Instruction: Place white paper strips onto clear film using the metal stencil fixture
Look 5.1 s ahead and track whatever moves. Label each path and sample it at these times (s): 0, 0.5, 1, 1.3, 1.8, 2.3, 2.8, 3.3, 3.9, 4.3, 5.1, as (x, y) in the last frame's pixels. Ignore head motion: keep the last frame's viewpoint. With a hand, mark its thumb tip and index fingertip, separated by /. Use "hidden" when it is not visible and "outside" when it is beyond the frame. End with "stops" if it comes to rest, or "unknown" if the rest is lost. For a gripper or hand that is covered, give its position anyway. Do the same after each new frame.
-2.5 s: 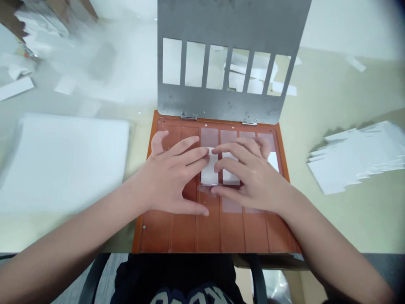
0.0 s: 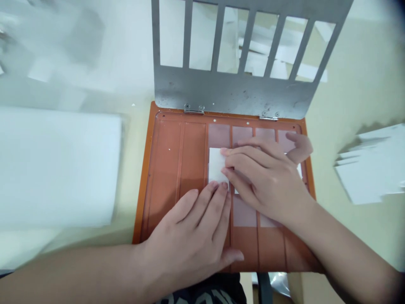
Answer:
clear film strip: (219, 160) (219, 160) (219, 160) (218, 165) (218, 168) stops
left hand: (244, 247)/(228, 197) (242, 242)/(228, 194) (242, 243)/(226, 197) (243, 243)/(226, 197) (246, 245)/(228, 194) (242, 243)/(227, 199) (241, 245)/(229, 195) (242, 246)/(229, 195) (239, 242)/(229, 193) (239, 246)/(228, 197) (249, 256)/(223, 195)
right hand: (231, 167)/(220, 165) (229, 163)/(224, 164) (231, 158)/(222, 137) (234, 154)/(222, 146) (233, 161)/(226, 166) (235, 167)/(221, 172) (236, 168)/(221, 174) (237, 169)/(221, 175) (237, 170)/(221, 176) (236, 178)/(225, 185) (251, 172)/(229, 178)

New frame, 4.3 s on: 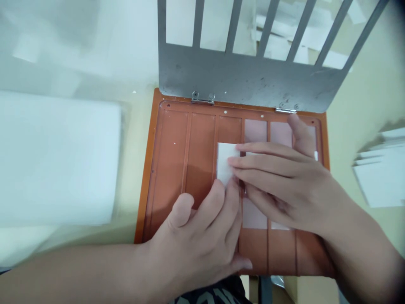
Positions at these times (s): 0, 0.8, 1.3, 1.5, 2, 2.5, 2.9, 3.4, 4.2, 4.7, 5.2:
white paper strip: (227, 165) (227, 165) (227, 165) (227, 165) (226, 166) (284, 168) (353, 160) (394, 173) outside stops
clear film strip: (227, 165) (228, 168) (228, 168) (228, 168) (227, 166) (286, 169) (357, 161) (396, 174) hidden hidden hidden
left hand: (248, 249)/(237, 197) (261, 262)/(231, 194) (237, 214)/(231, 190) (227, 190)/(232, 158) (230, 180)/(241, 143) (304, 177)/(300, 125) (271, 171)/(274, 125) (266, 187)/(283, 166) (247, 178)/(263, 160) (248, 180)/(266, 161) (237, 169)/(243, 157)
right hand: (247, 176)/(234, 184) (265, 170)/(239, 177) (253, 161)/(239, 155) (259, 156)/(247, 147) (279, 153)/(271, 135) (299, 181)/(290, 151) (389, 169)/(360, 149) (384, 179)/(395, 158) unknown

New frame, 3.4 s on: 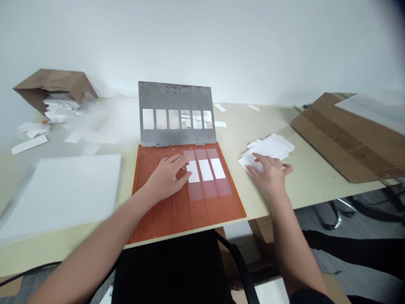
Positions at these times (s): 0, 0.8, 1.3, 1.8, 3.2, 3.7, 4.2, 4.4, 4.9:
left hand: (188, 172)/(195, 164) (186, 174)/(193, 166) (186, 175)/(194, 166) (183, 173)/(187, 168) (186, 176)/(190, 161) (182, 176)/(190, 161) (179, 176)/(190, 160) (179, 174)/(189, 159) (178, 173)/(188, 159)

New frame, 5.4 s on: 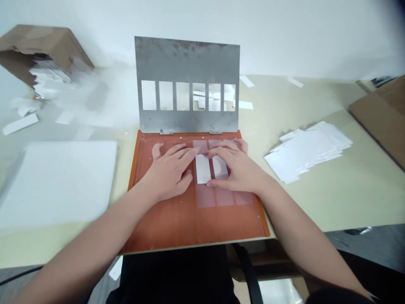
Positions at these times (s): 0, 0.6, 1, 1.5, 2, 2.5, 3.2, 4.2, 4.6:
left hand: (185, 170)/(198, 152) (194, 171)/(202, 157) (197, 174)/(202, 158) (197, 175)/(202, 165) (197, 174)/(201, 166) (197, 174)/(201, 167) (195, 181)/(201, 165) (206, 185)/(202, 166) (204, 183)/(201, 168)
right hand: (207, 183)/(209, 162) (207, 183)/(209, 162) (208, 183)/(209, 162) (207, 183)/(208, 161) (207, 184)/(206, 162) (210, 202)/(209, 178) (211, 178)/(214, 181) (213, 170)/(214, 173) (212, 167)/(213, 171)

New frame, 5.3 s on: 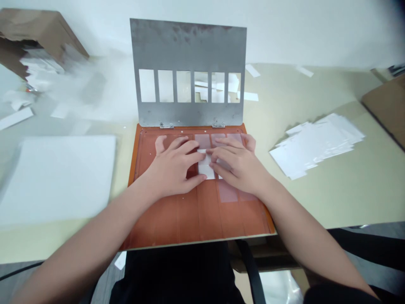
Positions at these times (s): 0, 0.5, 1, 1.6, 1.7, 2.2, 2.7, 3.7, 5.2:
left hand: (204, 175)/(203, 162) (202, 173)/(203, 163) (201, 173)/(204, 161) (198, 172)/(204, 155) (198, 173)/(204, 162) (216, 201)/(211, 179) (217, 201)/(211, 179) (217, 201)/(211, 180) (216, 202)/(209, 182)
right hand: (215, 162)/(216, 166) (212, 161)/(213, 164) (212, 159)/(211, 163) stops

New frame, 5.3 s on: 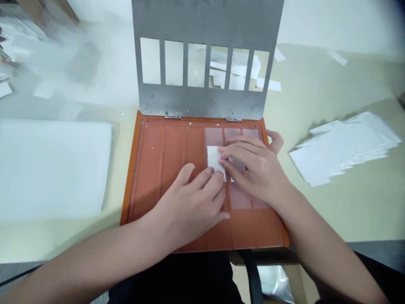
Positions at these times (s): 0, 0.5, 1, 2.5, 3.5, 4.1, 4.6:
right hand: (227, 156)/(223, 161) (226, 156)/(223, 160) (225, 155)/(223, 160) (225, 147)/(212, 141) (231, 162)/(216, 166) (230, 165)/(217, 167) (229, 165)/(217, 166)

